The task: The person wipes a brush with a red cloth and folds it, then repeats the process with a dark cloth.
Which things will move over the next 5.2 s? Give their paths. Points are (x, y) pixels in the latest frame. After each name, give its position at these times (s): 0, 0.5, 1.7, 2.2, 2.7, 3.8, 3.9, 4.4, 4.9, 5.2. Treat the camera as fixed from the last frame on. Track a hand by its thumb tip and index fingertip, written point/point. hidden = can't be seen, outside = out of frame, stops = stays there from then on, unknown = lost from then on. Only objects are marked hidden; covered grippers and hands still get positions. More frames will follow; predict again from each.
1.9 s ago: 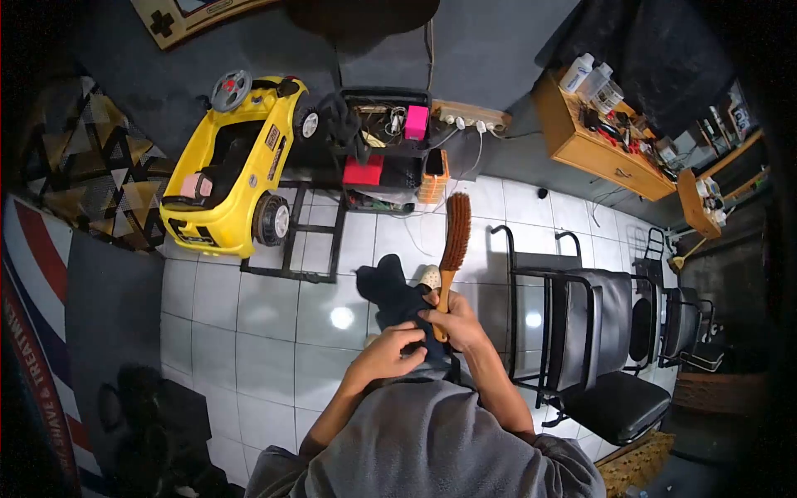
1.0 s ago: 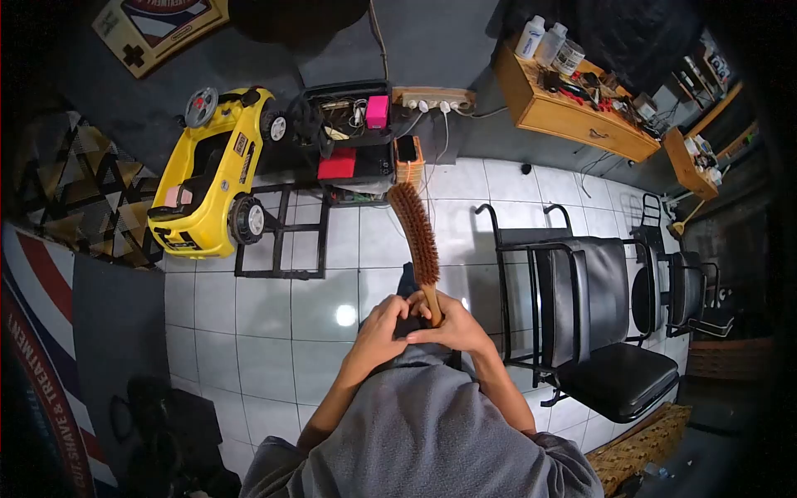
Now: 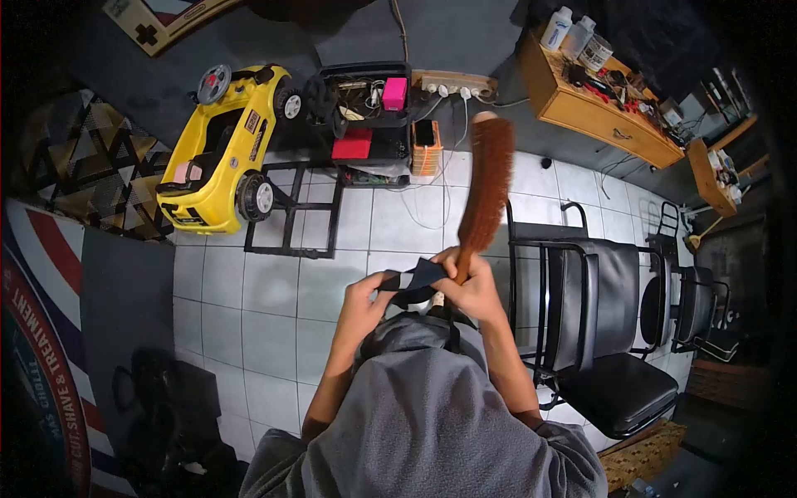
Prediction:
wooden brush with brown bristles: (481, 212) (471, 189) (453, 239) (447, 235) (440, 230) hidden hidden (461, 232) (420, 275) (450, 284)
dark navy cloth: (417, 279) (397, 261) (349, 253) (323, 263) (358, 264) (414, 242) (406, 239) (412, 229) (374, 235) (399, 238)
left hand: (396, 289)/(395, 276) (379, 265)/(374, 280) (321, 204)/(334, 210) (289, 198)/(307, 198) (341, 214)/(345, 205) (399, 185)/(405, 177) (379, 166)/(386, 160) (380, 170)/(381, 157) (316, 193)/(290, 158) (314, 184)/(307, 158)
right hand: (434, 280)/(452, 275) (454, 234)/(462, 237) (460, 267)/(445, 278) (418, 295)/(427, 304) (437, 266)/(415, 283) (422, 269)/(417, 273) (426, 286)/(435, 289) (466, 254)/(456, 273) (433, 285)/(440, 295) (457, 292)/(463, 303)

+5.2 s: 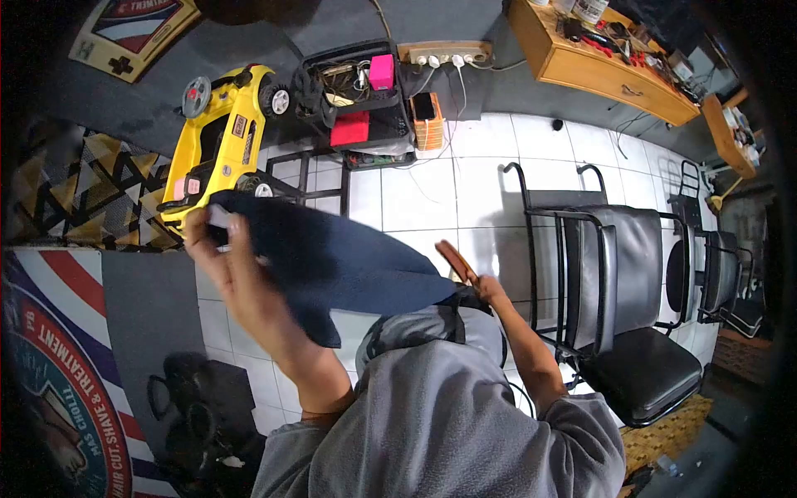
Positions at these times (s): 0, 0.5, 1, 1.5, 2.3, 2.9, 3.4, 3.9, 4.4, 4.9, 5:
wooden brush with brown bristles: (460, 265) (390, 240) (441, 230) (422, 267) (441, 242) (467, 209) (446, 280) (416, 205) (451, 287) hidden hidden
dark navy cloth: (336, 265) (372, 260) (341, 261) (299, 275) (322, 252) (361, 244) (290, 254) (331, 236) (272, 261) (279, 229) (269, 230)
left hand: (232, 232)/(227, 201) (318, 196)/(284, 146) (293, 241)/(240, 180) (256, 257)/(171, 210) (339, 251)/(235, 195) (379, 252)/(289, 187) (303, 261)/(202, 197) (348, 234)/(250, 208) (258, 244)/(161, 211) (315, 224)/(193, 214) (302, 226)/(183, 214)
right hand: (467, 274)/(475, 284) (412, 260)/(410, 270) (454, 248)/(455, 263) (429, 279)/(439, 283) (417, 280)/(429, 279) (472, 239)/(449, 265) (455, 286)/(463, 286) (434, 250)/(423, 276) (459, 291)/(471, 289) (383, 270)/(387, 292) (394, 274)/(404, 286)

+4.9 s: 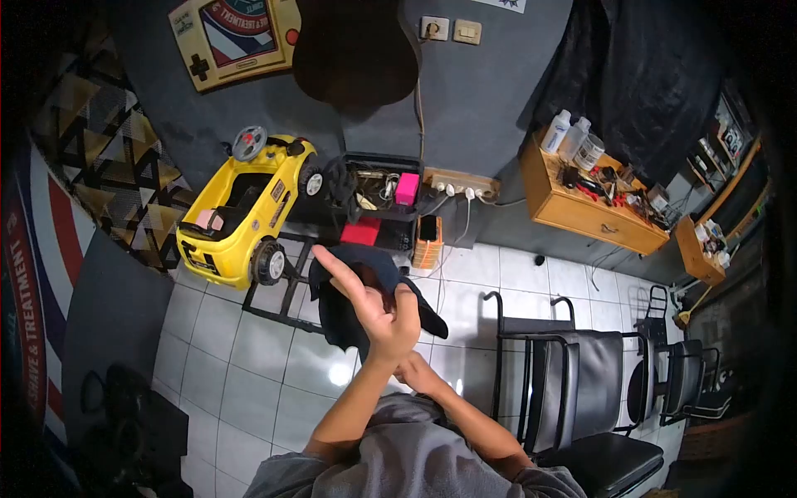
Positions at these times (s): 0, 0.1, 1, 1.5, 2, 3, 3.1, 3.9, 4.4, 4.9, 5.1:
wooden brush with brown bristles: hidden hidden hidden (427, 344) (395, 357) (420, 371) (434, 383) (445, 332) (438, 348) (437, 327) (437, 312)
dark navy cloth: (381, 284) (378, 281) (381, 289) (373, 318) (371, 279) (413, 299) (413, 311) (415, 297) (418, 312) (406, 307) (410, 308)
left hand: (401, 289)/(319, 248) (396, 287)/(313, 244) (380, 284)/(300, 248) (344, 289)/(278, 256) (359, 267)/(288, 235) (408, 293)/(381, 218) (399, 293)/(377, 220) (396, 293)/(376, 226) (400, 299)/(385, 232) (396, 298)/(381, 236) (403, 300)/(391, 240)
right hand: (397, 348)/(392, 369) (393, 359)/(397, 373) (392, 354)/(394, 365) (437, 353)/(440, 368) (399, 361)/(403, 370) (425, 372)/(427, 377) (434, 379)/(436, 385) (451, 338)/(438, 355) (437, 370)/(442, 366) (452, 346)/(439, 363) (458, 330)/(446, 349)

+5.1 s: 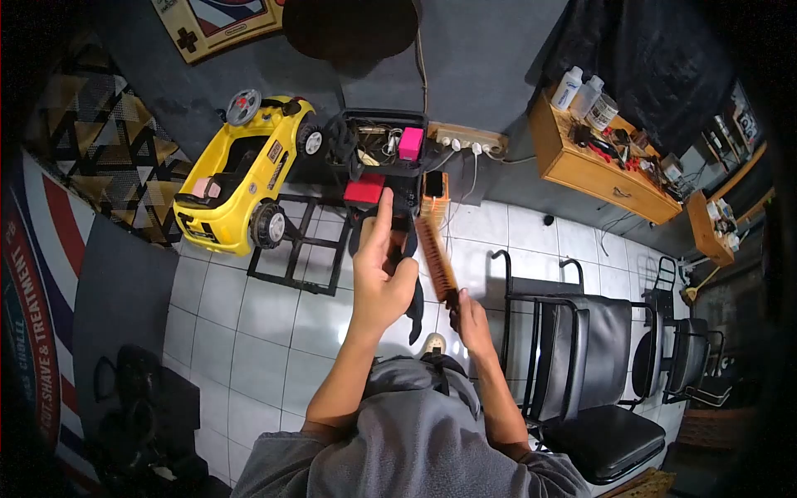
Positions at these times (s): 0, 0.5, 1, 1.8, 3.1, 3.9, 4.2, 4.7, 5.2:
wooden brush with brown bristles: (442, 271) (457, 283) (467, 291) (452, 337) (486, 277) (456, 316) (482, 274) (438, 339) (480, 266)
dark navy cloth: (410, 268) (429, 260) (429, 260) (418, 285) (451, 280) (425, 287) (448, 280) (375, 280) (414, 288)
left hand: (402, 259)/(387, 193) (420, 263)/(394, 171) (420, 268)/(411, 188) (397, 262)/(394, 190) (439, 279)/(459, 248) (401, 275)/(408, 260) (430, 286)/(430, 281) (344, 264)/(324, 267) (389, 290)/(386, 280)
right hand: (465, 291)/(452, 312) (425, 331)/(424, 332) (475, 302)/(460, 319) (457, 338)/(460, 354) (495, 291)/(469, 317) (463, 322)/(461, 340) (489, 286)/(468, 322) (442, 346)/(460, 359) (479, 289)/(455, 306)

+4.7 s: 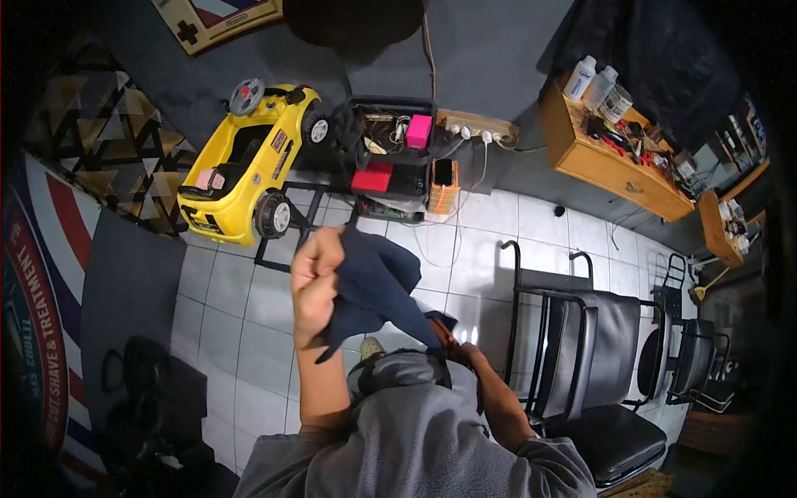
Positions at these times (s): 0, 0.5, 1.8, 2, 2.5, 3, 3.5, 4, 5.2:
wooden brush with brown bristles: (443, 332) (486, 265) (445, 245) (447, 258) (452, 280) (419, 328) (452, 273) (438, 275) (447, 281)
dark navy cloth: (371, 284) (412, 294) (430, 286) (402, 281) (404, 285) (390, 269) (392, 271) (401, 288) (412, 284)
left hand: (338, 268)/(317, 270) (385, 295)/(382, 285) (423, 289)/(422, 220) (389, 291)/(366, 196) (391, 274)/(365, 203) (369, 250)/(305, 187) (388, 286)/(345, 235) (384, 302)/(381, 285) (400, 264)/(394, 272)
right hand: (447, 339)/(465, 352) (485, 289)/(459, 305) (440, 294)/(420, 313) (417, 324)/(419, 318) (462, 296)/(455, 320) (417, 326)/(426, 336) (445, 302)/(443, 309) (447, 312)/(447, 301) (459, 316)/(441, 328)

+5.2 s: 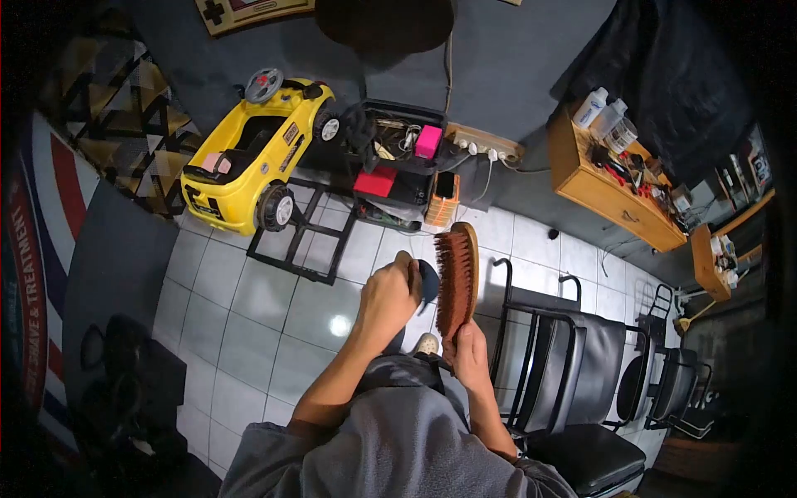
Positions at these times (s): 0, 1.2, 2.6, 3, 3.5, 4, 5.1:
wooden brush with brown bristles: (458, 286) (458, 257) (470, 290) (488, 290) (512, 289) (494, 270) (450, 287)
dark navy cloth: (425, 286) (425, 304) (433, 269) (447, 299) (459, 251) (445, 249) (407, 246)
left hand: (415, 265)/(407, 272) (424, 291)/(422, 298) (443, 270)/(439, 280) (448, 242)/(450, 264) (467, 262)/(461, 282) (462, 252)/(455, 265) (425, 258)/(429, 256)
right hand: (468, 320)/(448, 331) (442, 303)/(455, 283) (474, 309)/(448, 332) (438, 349)/(449, 354) (503, 311)/(486, 326) (489, 298)/(460, 310) (460, 296)/(431, 316)

